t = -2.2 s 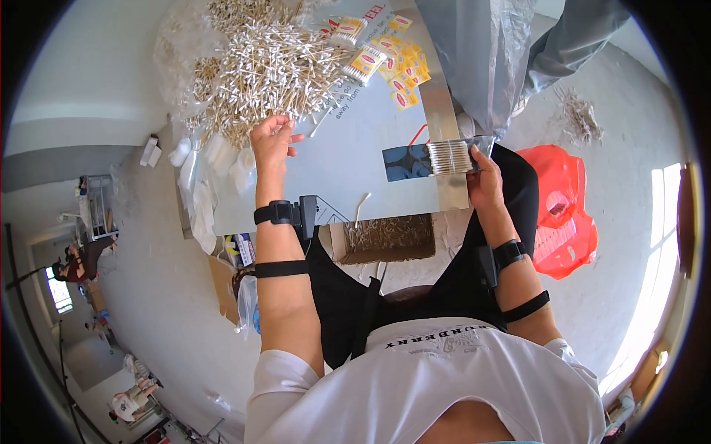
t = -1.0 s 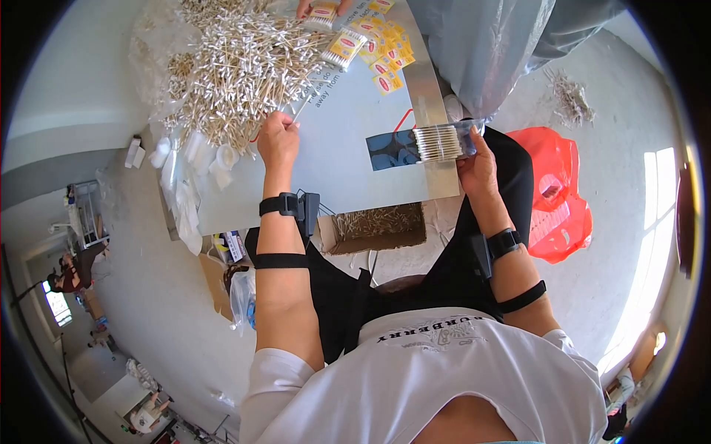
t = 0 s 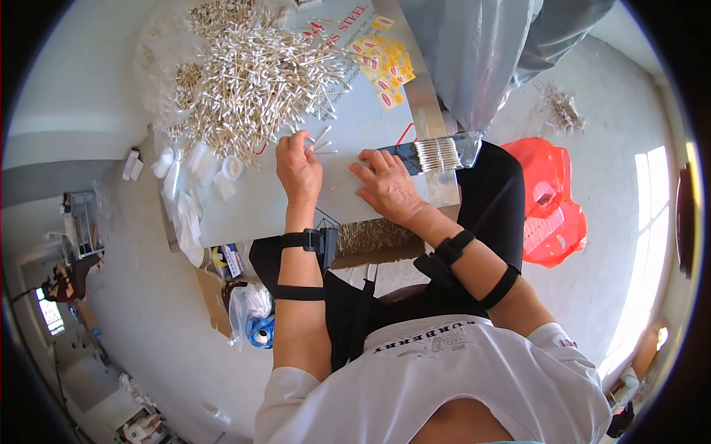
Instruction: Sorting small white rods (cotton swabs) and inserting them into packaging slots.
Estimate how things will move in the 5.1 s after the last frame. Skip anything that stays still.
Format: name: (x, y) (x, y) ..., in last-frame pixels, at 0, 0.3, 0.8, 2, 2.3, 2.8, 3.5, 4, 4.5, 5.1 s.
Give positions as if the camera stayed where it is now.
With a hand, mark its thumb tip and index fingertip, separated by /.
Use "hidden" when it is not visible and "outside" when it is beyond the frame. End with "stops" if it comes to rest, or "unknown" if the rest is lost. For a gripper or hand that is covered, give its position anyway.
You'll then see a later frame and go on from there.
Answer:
left hand: (311, 148)/(307, 134) (304, 118)/(304, 95) (311, 140)/(306, 119) (323, 178)/(321, 169) (348, 165)/(332, 133) (340, 180)/(309, 156) (326, 198)/(316, 182) (334, 198)/(320, 174) (340, 196)/(332, 174) (328, 178)/(326, 165)
right hand: (364, 190)/(357, 167) (352, 177)/(355, 156) (338, 114)/(342, 107) (366, 138)/(368, 136) (379, 142)/(374, 136) (357, 140)/(359, 136) (377, 195)/(379, 186) (360, 180)/(354, 165) (366, 184)/(369, 177) (370, 168)/(372, 161)

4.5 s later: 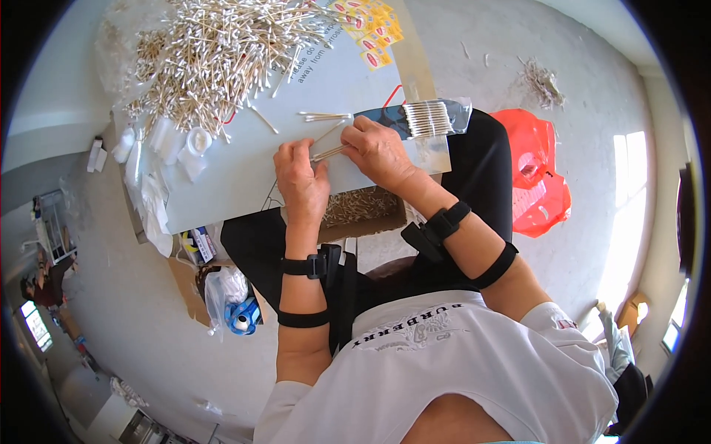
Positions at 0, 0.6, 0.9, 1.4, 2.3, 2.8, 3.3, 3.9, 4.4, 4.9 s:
left hand: (319, 166)/(310, 141) (305, 146)/(303, 131) (308, 137)/(308, 122) (315, 142)/(310, 131) (301, 143)/(298, 131) (301, 132)/(299, 118) (303, 134)/(302, 126) (313, 145)/(304, 125) (313, 145)/(305, 130) (312, 145)/(307, 144)
right hand: (348, 151)/(351, 143) (353, 134)/(355, 126) (350, 113)/(351, 110) (350, 105)/(351, 102) (349, 151)/(350, 142) (353, 117)/(355, 111) (349, 120)/(348, 114) (341, 115)/(339, 108) (342, 118)/(341, 114) (345, 133)/(351, 133)

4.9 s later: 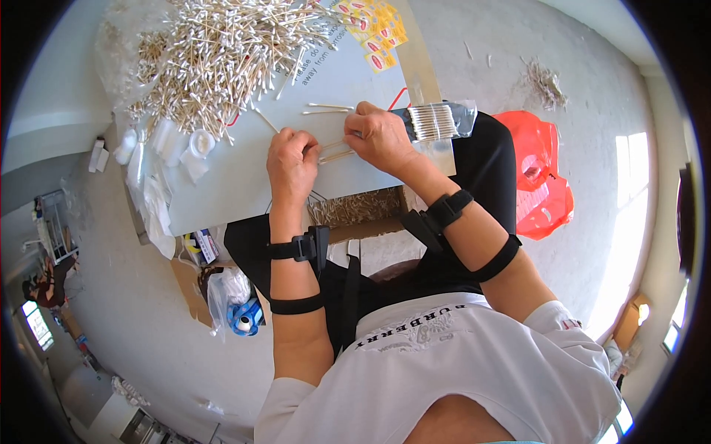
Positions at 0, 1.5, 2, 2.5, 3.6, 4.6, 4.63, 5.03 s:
left hand: (317, 147)/(312, 147) (293, 100)/(291, 103) (295, 125)/(294, 118) (299, 128)/(300, 119) (285, 124)/(286, 117) (299, 143)/(297, 128) (300, 144)/(298, 129) (309, 138)/(308, 127)
right hand: (349, 135)/(355, 136) (320, 76)/(326, 77) (329, 100)/(332, 97) (330, 105)/(332, 103) (329, 102)/(332, 98) (329, 83)/(337, 77) (327, 83)/(335, 78) (340, 96)/(344, 98)

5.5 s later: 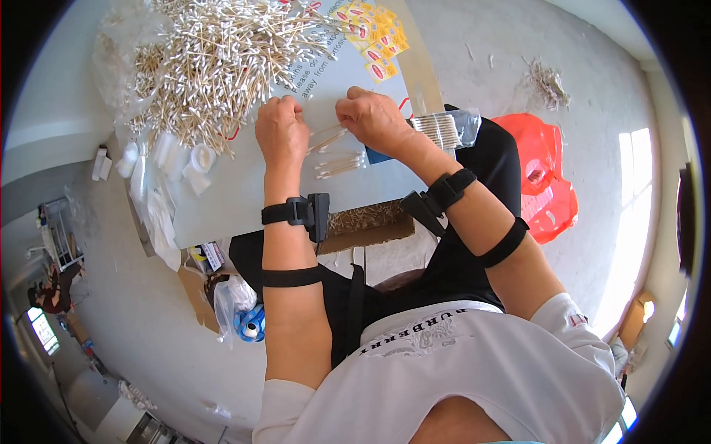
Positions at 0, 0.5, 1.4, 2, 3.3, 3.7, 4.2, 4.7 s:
small bunch of cotton swabs: (341, 165) (341, 165) (341, 165) (340, 154) (342, 149) (351, 146) stops
left hand: (295, 114)/(295, 111) (308, 125)/(307, 121) (297, 128)/(294, 116) (304, 124)/(309, 119) (314, 142)/(292, 120) (354, 153)/(319, 119) unknown
right hand: (344, 119)/(348, 118) (304, 81)/(305, 78) (345, 102)/(343, 98) (345, 104)/(333, 96) (366, 117)/(354, 100) (378, 126)/(371, 112) (374, 156)/(375, 152) (373, 152)/(374, 149)

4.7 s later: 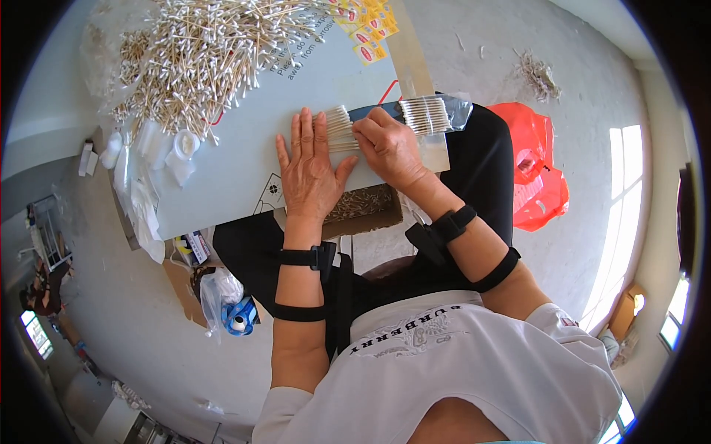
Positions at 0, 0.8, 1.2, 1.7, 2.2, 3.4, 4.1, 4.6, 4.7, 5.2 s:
clear plastic packet of cotton swabs: (438, 114) (438, 114) (438, 114) (438, 114) (429, 111) (427, 112) (420, 114) stops
small bunch of cotton swabs: (336, 130) (334, 129) (334, 130) (335, 127) hidden (397, 117) (400, 118) (414, 116) (414, 118) (420, 116)
right hand: (359, 136)/(361, 133) (353, 131)/(352, 127) (352, 136)/(348, 118) (362, 137)/(354, 105) (412, 125)/(412, 90) (413, 122)/(411, 90) (433, 89)/(428, 98) (431, 91)/(429, 104) stops

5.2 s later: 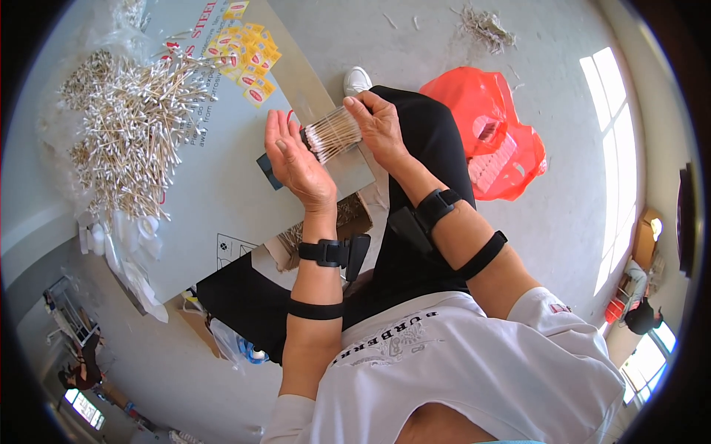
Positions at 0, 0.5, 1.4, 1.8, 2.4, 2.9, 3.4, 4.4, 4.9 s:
clear plastic packet of cotton swabs: (337, 131) (340, 128) (343, 125) (344, 126) (352, 124) stops
small bunch of cotton swabs: (327, 137) (334, 131) (338, 127) (340, 128) stops
left hand: (280, 139)/(280, 109) (289, 136)/(282, 110) (334, 127)/(309, 101) (234, 163)/(218, 153) (207, 159)/(180, 142) (192, 138)/(180, 138) (216, 166)/(213, 172) (218, 177)/(210, 173) (209, 181)/(207, 181)
right hand: (344, 97)/(348, 113) (348, 94)/(355, 113) (349, 95)/(360, 112) (356, 85)/(360, 76) (213, 127)/(218, 118) (257, 170)/(259, 163) (254, 176)/(247, 164) (245, 155)/(247, 149) (259, 153)/(259, 154)

